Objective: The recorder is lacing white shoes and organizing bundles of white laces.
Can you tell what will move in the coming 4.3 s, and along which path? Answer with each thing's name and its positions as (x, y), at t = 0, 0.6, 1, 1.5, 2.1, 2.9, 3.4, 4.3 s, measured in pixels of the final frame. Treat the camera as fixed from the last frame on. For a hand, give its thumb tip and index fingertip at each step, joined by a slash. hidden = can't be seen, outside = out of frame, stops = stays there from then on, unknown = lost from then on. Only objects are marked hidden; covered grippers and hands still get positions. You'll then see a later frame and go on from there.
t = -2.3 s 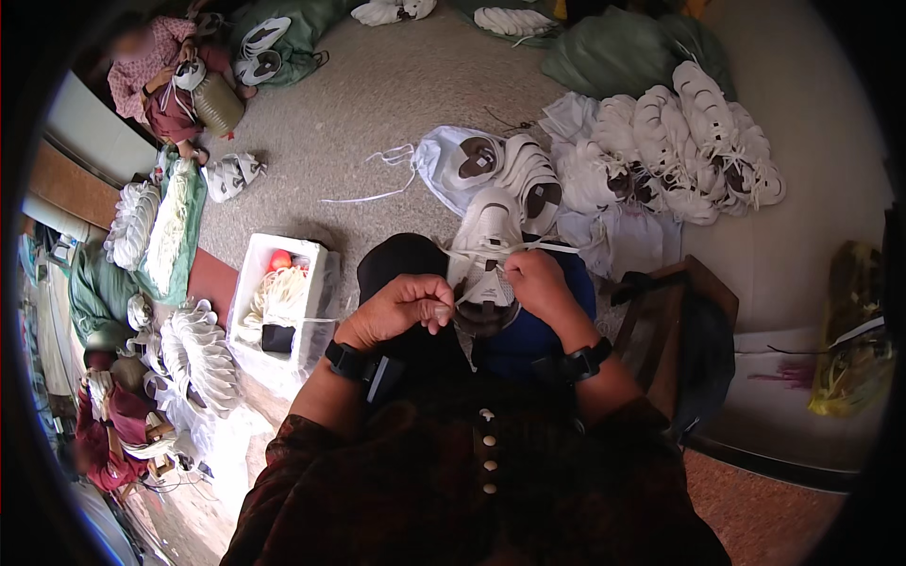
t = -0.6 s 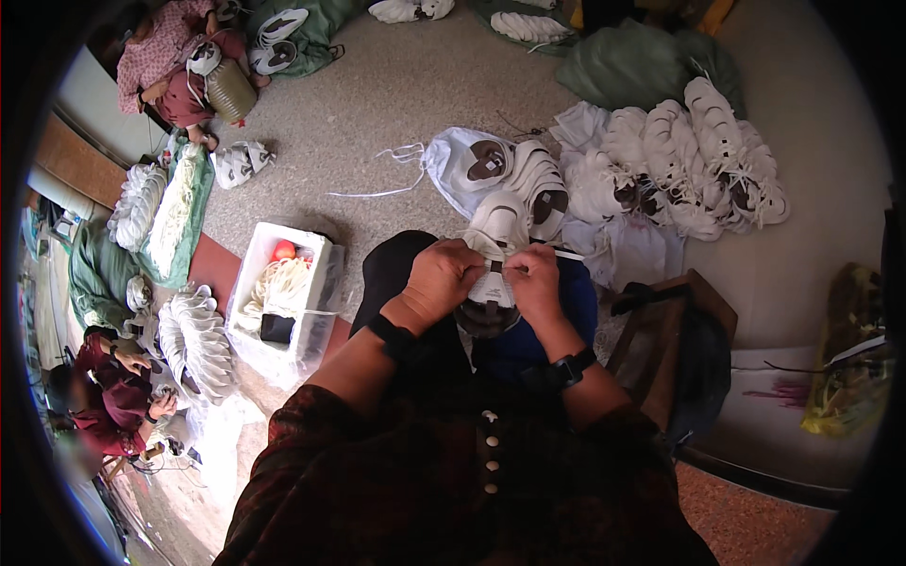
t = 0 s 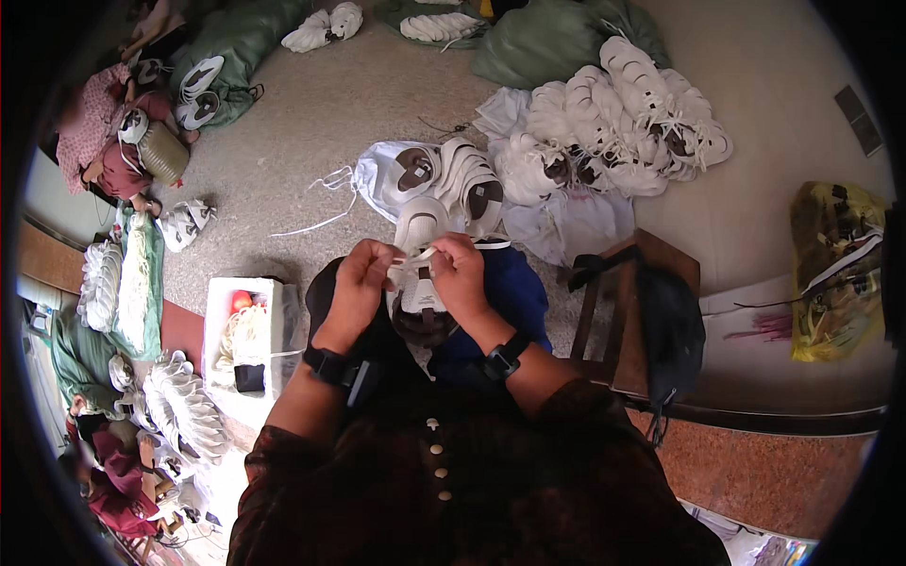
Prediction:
white shoelace: (416, 259) (426, 277) (426, 263) (427, 263) (424, 262) (432, 269) (426, 261) (427, 260)
left hand: (384, 254)/(388, 260) (248, 292)/(245, 288) (397, 266)/(388, 262) (397, 256)/(400, 255) (393, 265)/(386, 270) (384, 277)/(368, 257) (401, 275)/(398, 255) (395, 272)/(396, 268)
right hand: (432, 251)/(434, 251) (561, 247)/(566, 239) (451, 261)/(460, 265) (450, 246)/(455, 255) (443, 264)/(454, 267) (503, 268)/(513, 246) (453, 269)/(451, 255) (461, 257)/(463, 251)

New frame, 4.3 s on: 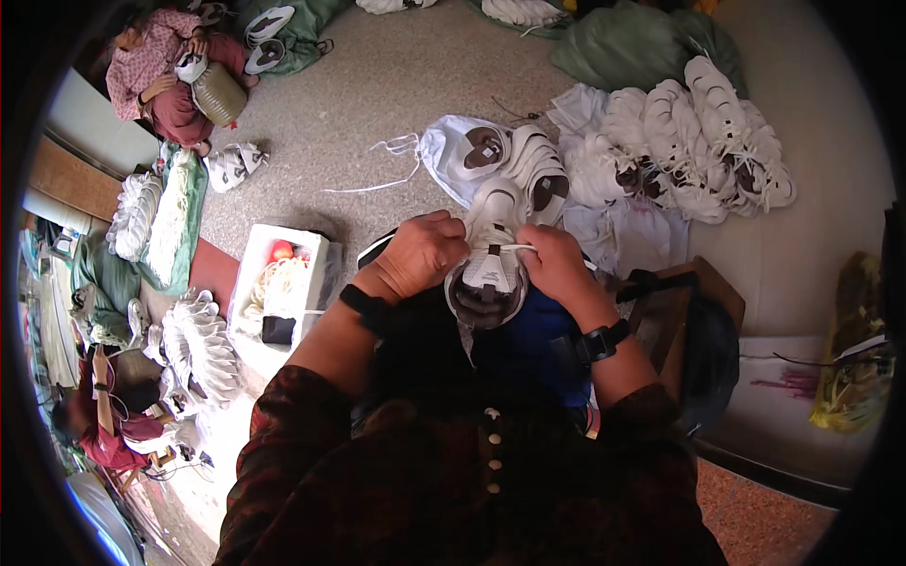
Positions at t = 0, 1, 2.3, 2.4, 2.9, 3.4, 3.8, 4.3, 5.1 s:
left hand: (458, 254)/(461, 250) (462, 270)/(472, 263) (461, 270)/(475, 261) (463, 267)/(471, 258) (342, 251)/(343, 249) (246, 298)/(249, 299) (373, 269)/(373, 271) (464, 255)/(462, 258) (457, 262)/(450, 269)
right hand: (527, 251)/(531, 245) (517, 246)/(513, 241) (515, 263)/(516, 257) (518, 256)/(523, 255) (636, 250)/(636, 250) (744, 258)/(746, 258) (578, 255)/(580, 264) (520, 249)/(528, 254) (509, 248)/(522, 252)

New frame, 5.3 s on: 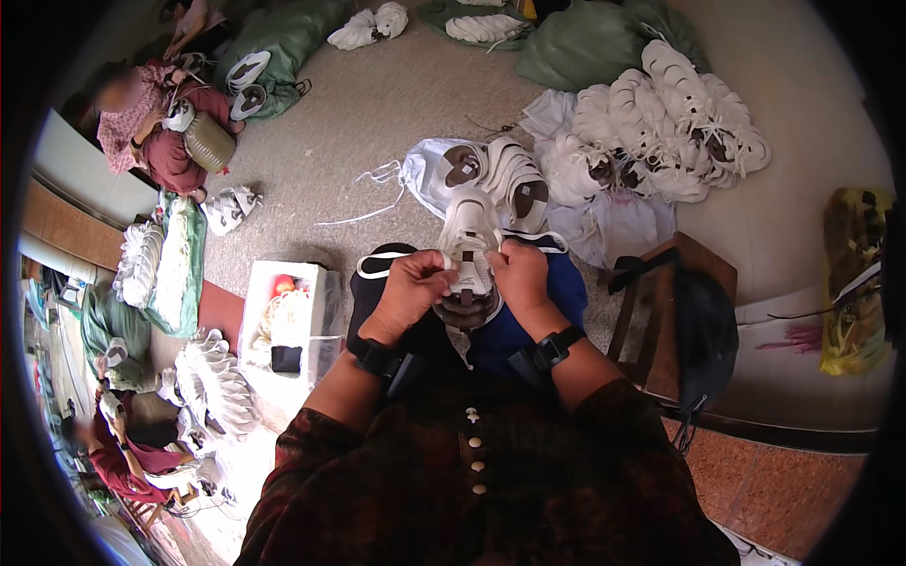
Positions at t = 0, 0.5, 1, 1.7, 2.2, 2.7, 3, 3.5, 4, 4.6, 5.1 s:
left hand: (455, 274)/(455, 274) (485, 268)/(482, 271) (421, 279)/(415, 281) (445, 256)/(443, 249) (447, 258)/(443, 252) (449, 275)/(444, 274) (437, 271)/(440, 264) (469, 288)/(466, 281) (313, 282)/(315, 280) (310, 290)/(308, 290) (467, 293)/(465, 299)
right hand: (489, 256)/(503, 262) (495, 269)/(500, 265) (495, 270)/(502, 273) (460, 271)/(463, 269) (468, 273)/(463, 264) (465, 272)/(463, 267) (458, 272)/(456, 266) (530, 236)/(521, 240) (599, 271)/(608, 277) (641, 273)/(644, 278) (517, 270)/(522, 273)

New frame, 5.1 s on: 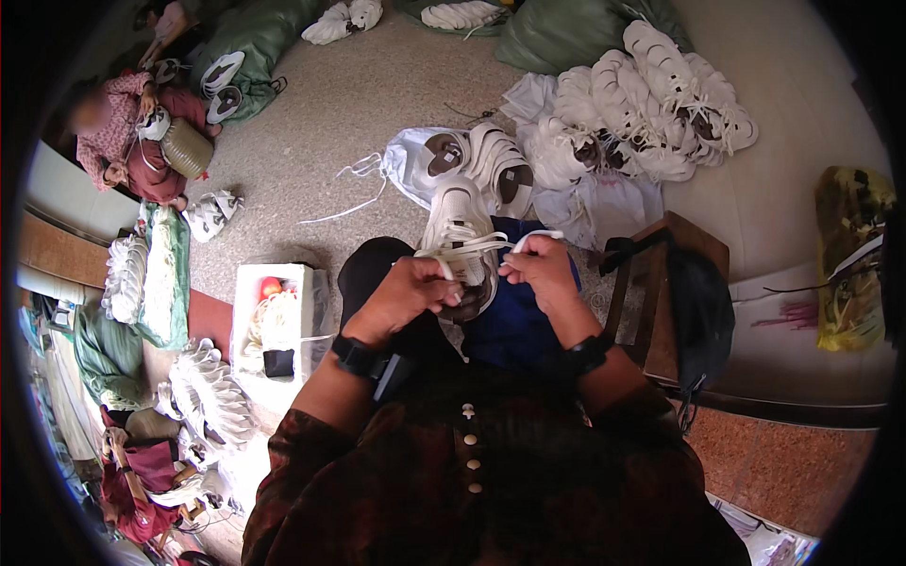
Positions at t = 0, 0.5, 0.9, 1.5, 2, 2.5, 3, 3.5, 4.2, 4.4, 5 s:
white shoe upper: (459, 245) (457, 236) (458, 232) (457, 227) (439, 245) (453, 240) (454, 239) (451, 235) (454, 247) stops
white shoelace: (467, 248) (473, 242) (506, 233) (515, 232) (431, 252) (458, 247) (461, 245) (460, 238) (461, 252) (466, 248) (458, 249)
left hand: (456, 283)/(455, 289) (475, 270)/(476, 272) (482, 258)/(482, 260) (500, 257)/(486, 236) (394, 260)/(395, 263) (430, 256)/(428, 252) (428, 244)/(424, 247) (438, 256)/(431, 254) (425, 267)/(417, 245) (430, 263)/(424, 241) (401, 234)/(403, 218)
right hand: (506, 255)/(511, 259) (500, 252)/(506, 254) (504, 253)/(507, 250) (500, 253)/(504, 248) (457, 267)/(463, 267) (454, 272)/(450, 263) (456, 272)/(449, 257) (456, 268)/(446, 258) (497, 300)/(494, 298) (490, 326)/(490, 323) (464, 314)/(459, 303)

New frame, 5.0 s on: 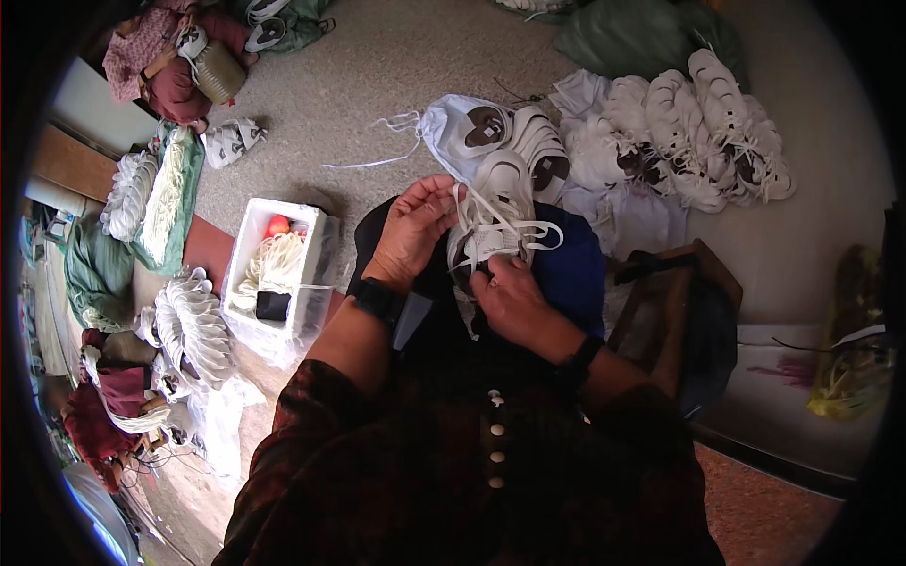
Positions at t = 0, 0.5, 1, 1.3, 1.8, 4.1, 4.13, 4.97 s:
white shoe upper: (495, 224) (545, 219) (608, 214) (504, 219) hidden hidden hidden hidden
white shoelace: (500, 226) (513, 220) (527, 213) (535, 210) hidden hidden hidden hidden
white shoe upper: hidden (480, 226) (495, 219) (364, 154) (492, 227) stops
white foam box: (275, 270) (275, 270) (275, 270) (275, 270) (275, 270) (314, 272) stops
left hand: (444, 197)/(448, 181) (446, 211)/(453, 204) (474, 264)/(470, 245) (365, 196)/(353, 182) (478, 298)/(487, 280) (355, 311)/(354, 308) (356, 312)/(354, 309) (346, 327)/(345, 324)
right hand: (486, 294)/(483, 282) (551, 277)/(563, 255) (603, 252)/(623, 244) (509, 278)/(510, 254) (562, 216)/(565, 215) (606, 250)/(616, 228) stops

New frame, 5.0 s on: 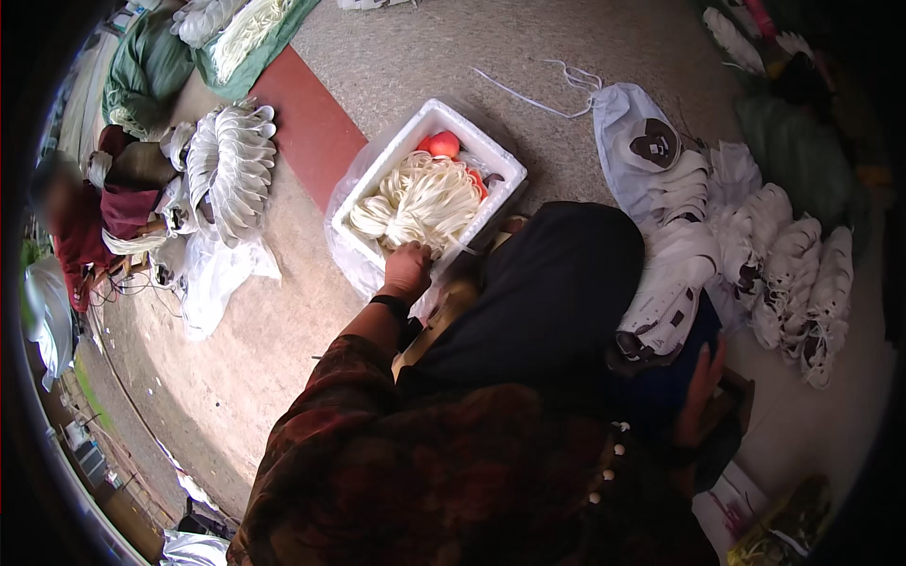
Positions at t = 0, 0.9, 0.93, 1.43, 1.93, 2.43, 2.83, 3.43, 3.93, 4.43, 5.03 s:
bundle of white laces: (419, 201) (413, 187) (415, 185) (422, 179) (307, 127) (285, 71) (705, 419) (712, 407) (720, 413) (724, 418) (709, 422)
left hand: (425, 262)/(425, 259) (375, 198)/(366, 202) (376, 197)/(364, 198) (398, 197)/(390, 202) (294, 95)/(288, 55) unknown
right hand: (705, 347)/(718, 334) (702, 351)/(717, 337) (701, 352)/(716, 338) (700, 354)/(716, 340) (698, 337)/(715, 328) (692, 332)/(712, 318) (629, 349)/(668, 274) (728, 347)/(737, 289) (723, 310)/(741, 281) (716, 313)/(729, 279) (685, 295)/(694, 271)

